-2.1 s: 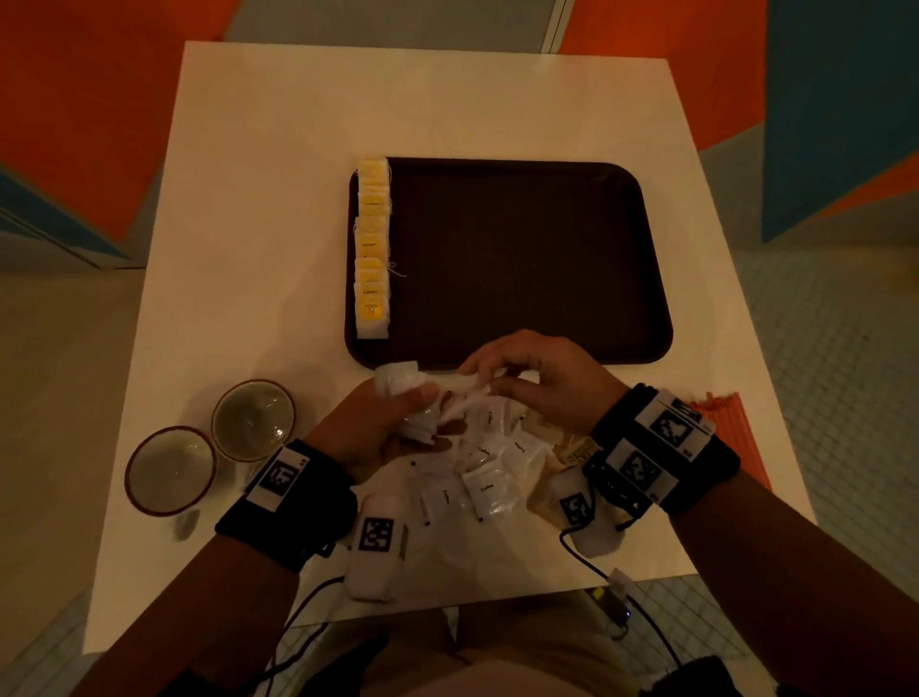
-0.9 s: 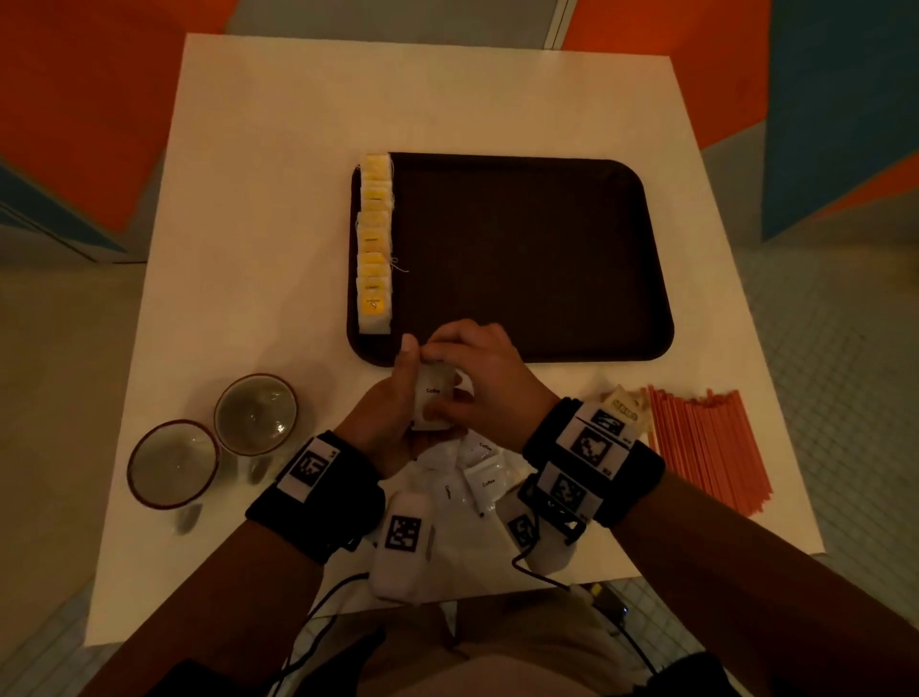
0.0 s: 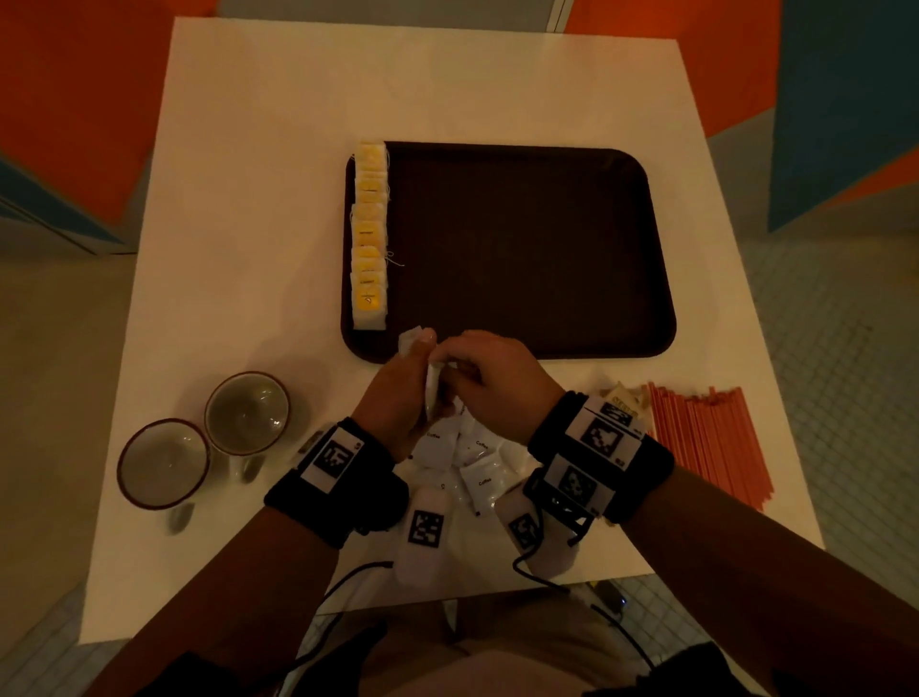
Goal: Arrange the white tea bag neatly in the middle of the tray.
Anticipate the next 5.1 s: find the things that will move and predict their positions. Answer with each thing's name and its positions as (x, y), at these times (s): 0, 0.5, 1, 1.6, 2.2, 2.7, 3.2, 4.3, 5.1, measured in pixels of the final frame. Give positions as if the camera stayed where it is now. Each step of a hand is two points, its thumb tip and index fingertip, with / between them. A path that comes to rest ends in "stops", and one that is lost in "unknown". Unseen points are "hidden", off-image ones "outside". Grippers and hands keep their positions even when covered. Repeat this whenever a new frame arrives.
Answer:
bunch of white tea bag packets: (428, 377) (447, 371) (422, 373) (418, 414) (395, 393) (449, 394) (458, 425) (441, 361) (442, 367)
left hand: (431, 332)/(463, 350) (419, 324)/(477, 350) (458, 345)/(473, 338) (442, 429)/(422, 398) (418, 397)/(421, 396) (485, 395)/(496, 377) (447, 361)/(501, 382) (465, 339)/(500, 348) (502, 364)/(503, 343)
right hand: (448, 364)/(427, 359) (445, 355)/(451, 337) (426, 401)/(402, 335) (472, 487)/(461, 446) (486, 445)/(474, 446) (461, 386)/(430, 353) (450, 388)/(445, 388) (458, 370)/(465, 355) (438, 398)/(425, 342)

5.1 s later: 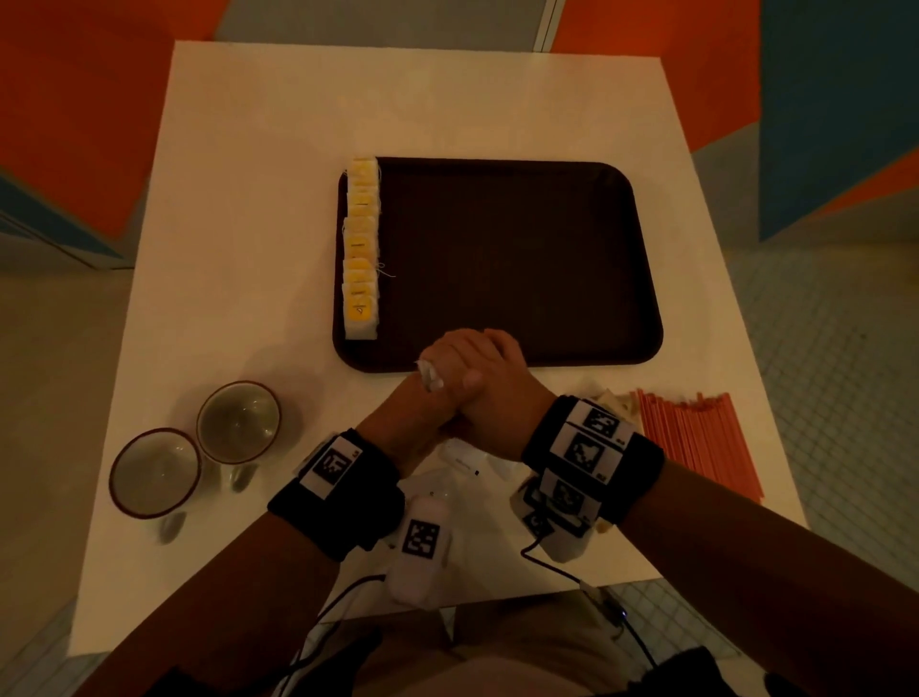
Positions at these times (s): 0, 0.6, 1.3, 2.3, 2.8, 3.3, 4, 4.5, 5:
bunch of white tea bag packets: (429, 375) (420, 325) (446, 190) (435, 187) (438, 205) (439, 215) stops
left hand: (487, 371)/(489, 351) (440, 310)/(452, 298) (438, 184)/(430, 185) (417, 180)/(417, 193) (425, 214)/(427, 225) (418, 199)/(428, 195) (413, 205)/(417, 198) (411, 199)/(420, 191) (420, 232)/(421, 211)
right hand: (426, 406)/(413, 351) (441, 343)/(430, 303) (453, 190)/(454, 186) (437, 186)/(442, 187) (451, 218)/(453, 202) (457, 209)/(453, 187) (461, 229)/(449, 209) (454, 219)/(443, 196) (444, 265)/(450, 237)

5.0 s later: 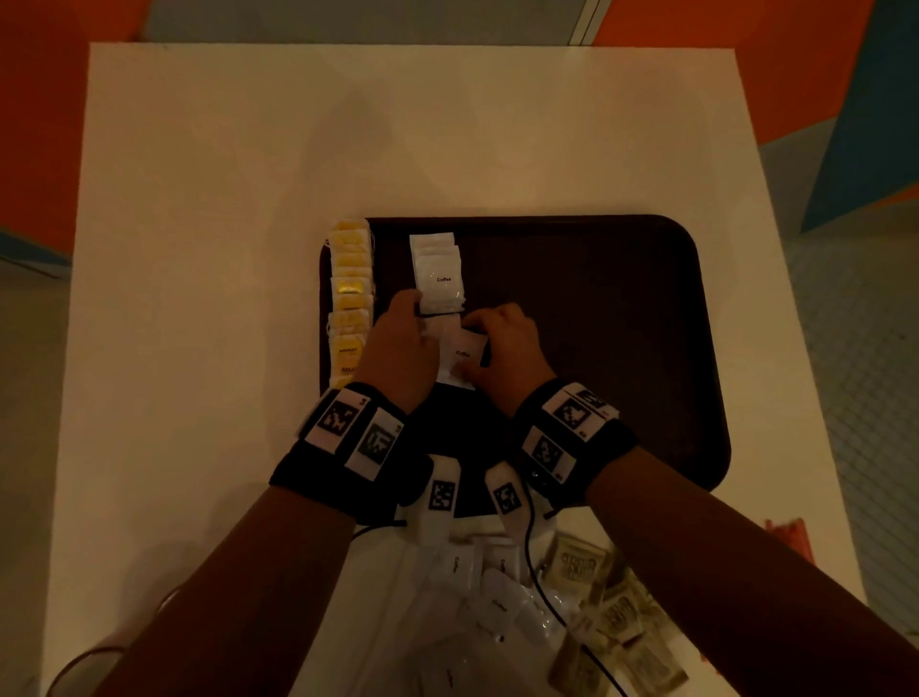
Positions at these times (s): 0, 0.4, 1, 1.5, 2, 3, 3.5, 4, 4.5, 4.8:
left hand: (426, 331)/(426, 295) (423, 335)/(422, 298) (414, 324)/(420, 288) (415, 325)/(432, 302) (423, 340)/(444, 321) (428, 319)/(445, 289) (424, 333)/(448, 300) (424, 337)/(435, 315) (419, 339)/(440, 319) (422, 343)/(441, 320)
right hand: (457, 365)/(463, 321) (445, 360)/(447, 336) (470, 333)/(469, 319) (460, 312)/(445, 298) (468, 346)/(466, 297) (470, 313)/(459, 275) (469, 338)/(465, 296) (470, 334)/(454, 313) (462, 337)/(450, 309) (479, 329)/(463, 305)

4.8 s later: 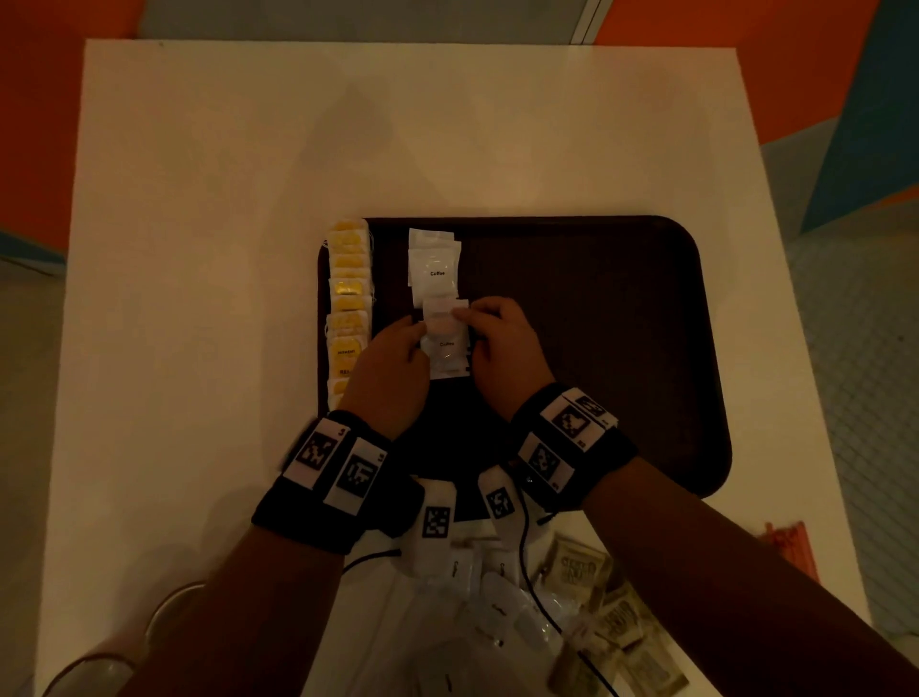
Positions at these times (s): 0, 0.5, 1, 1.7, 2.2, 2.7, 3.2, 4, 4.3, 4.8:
left hand: (421, 345)/(440, 322) (414, 313)/(424, 287) (418, 296)/(438, 264) (422, 299)/(434, 260) (426, 350)/(394, 285) (424, 345)/(390, 276) (419, 345)/(393, 277) (427, 350)/(391, 285) stops
right hand: (478, 331)/(462, 307) (473, 338)/(455, 302) (478, 320)/(460, 272) (468, 317)/(453, 267) (470, 364)/(458, 317) (472, 357)/(460, 307) (477, 362)/(466, 307) (468, 339)/(464, 288) (465, 338)/(457, 285) (472, 344)/(455, 289)

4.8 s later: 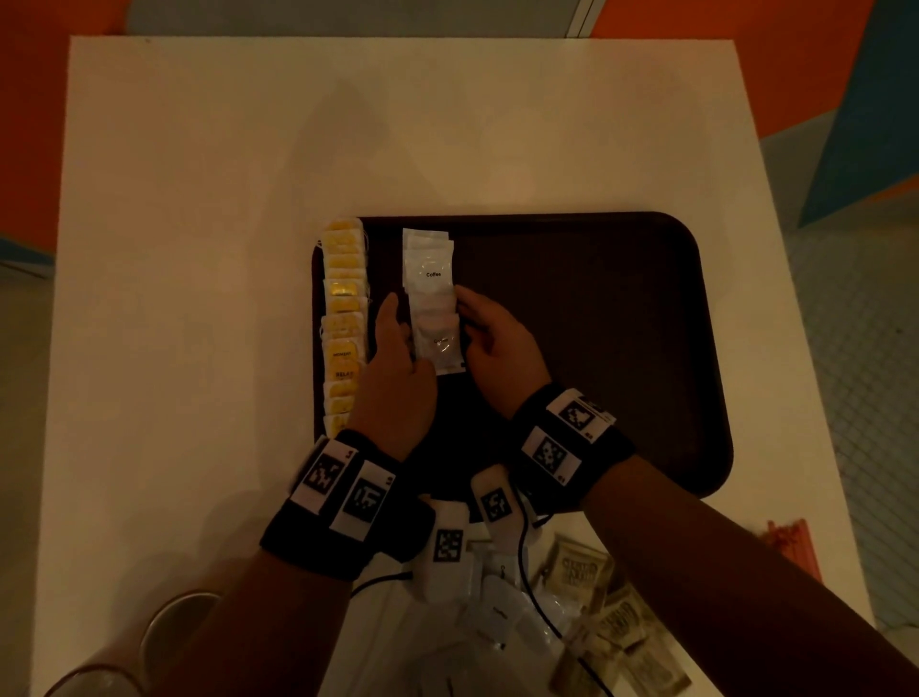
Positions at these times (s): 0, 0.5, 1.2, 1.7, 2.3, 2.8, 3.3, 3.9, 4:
bunch of white tea bag packets: (497, 606) (491, 640) (484, 682) outside outside outside outside outside outside
left hand: (421, 356)/(390, 290) (417, 413)/(428, 348) (454, 585)/(440, 525) (409, 582)/(431, 586) (440, 609)/(472, 617) (428, 591)/(446, 591) (414, 563)/(450, 585) (484, 610)/(544, 622) (468, 582)/(524, 606)
right hand: (470, 344)/(453, 289) (505, 371)/(490, 318) (498, 611)/(482, 535) (494, 587)/(490, 556) (488, 646)/(493, 600) (523, 615)/(515, 598) (540, 631)/(531, 613) (485, 652)/(477, 629) (503, 615)/(488, 604)

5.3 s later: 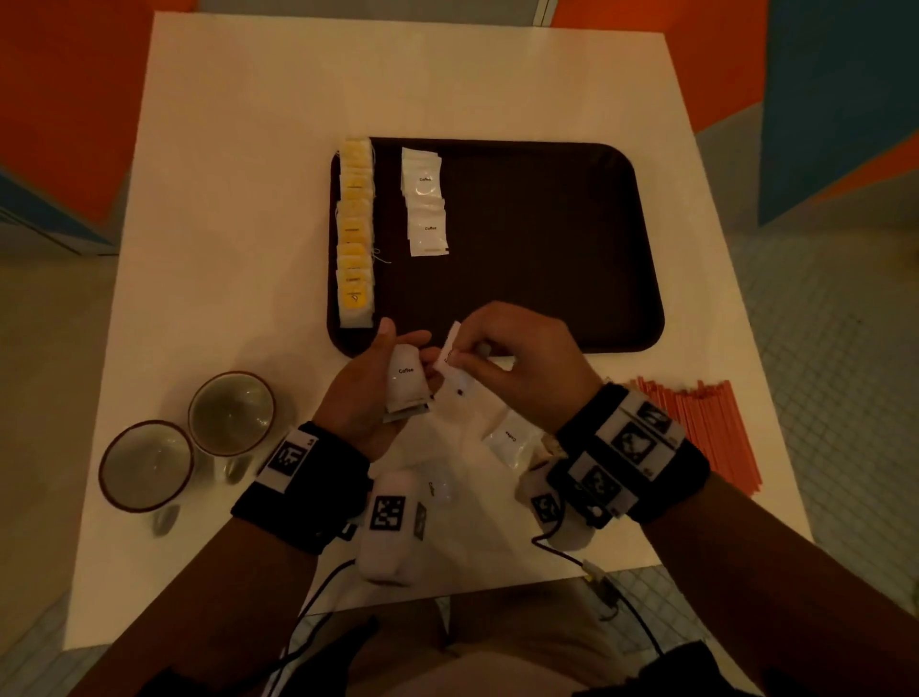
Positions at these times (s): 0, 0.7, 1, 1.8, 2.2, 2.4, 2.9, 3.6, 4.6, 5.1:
bunch of white tea bag packets: (406, 382) (356, 398) (365, 421) (415, 434) (437, 398) (428, 387) (434, 365) (428, 372) (440, 282) (442, 248)
left hand: (390, 320)/(434, 336) (370, 366)/(381, 359) (381, 383)/(395, 380) (444, 406)/(457, 386) (423, 340)/(463, 351) (401, 326)/(442, 333) (439, 344)/(437, 324) (409, 311)/(452, 320) (450, 249)/(449, 225) (434, 245)/(425, 239)
right hand: (455, 354)/(457, 354) (436, 496)/(430, 445) (433, 466)/(425, 464) (506, 434)/(492, 414) (458, 377)/(444, 344) (463, 389)/(447, 379) (484, 342)/(476, 315) (450, 384)/(442, 376) (442, 272)/(434, 248) (454, 244)/(449, 218)

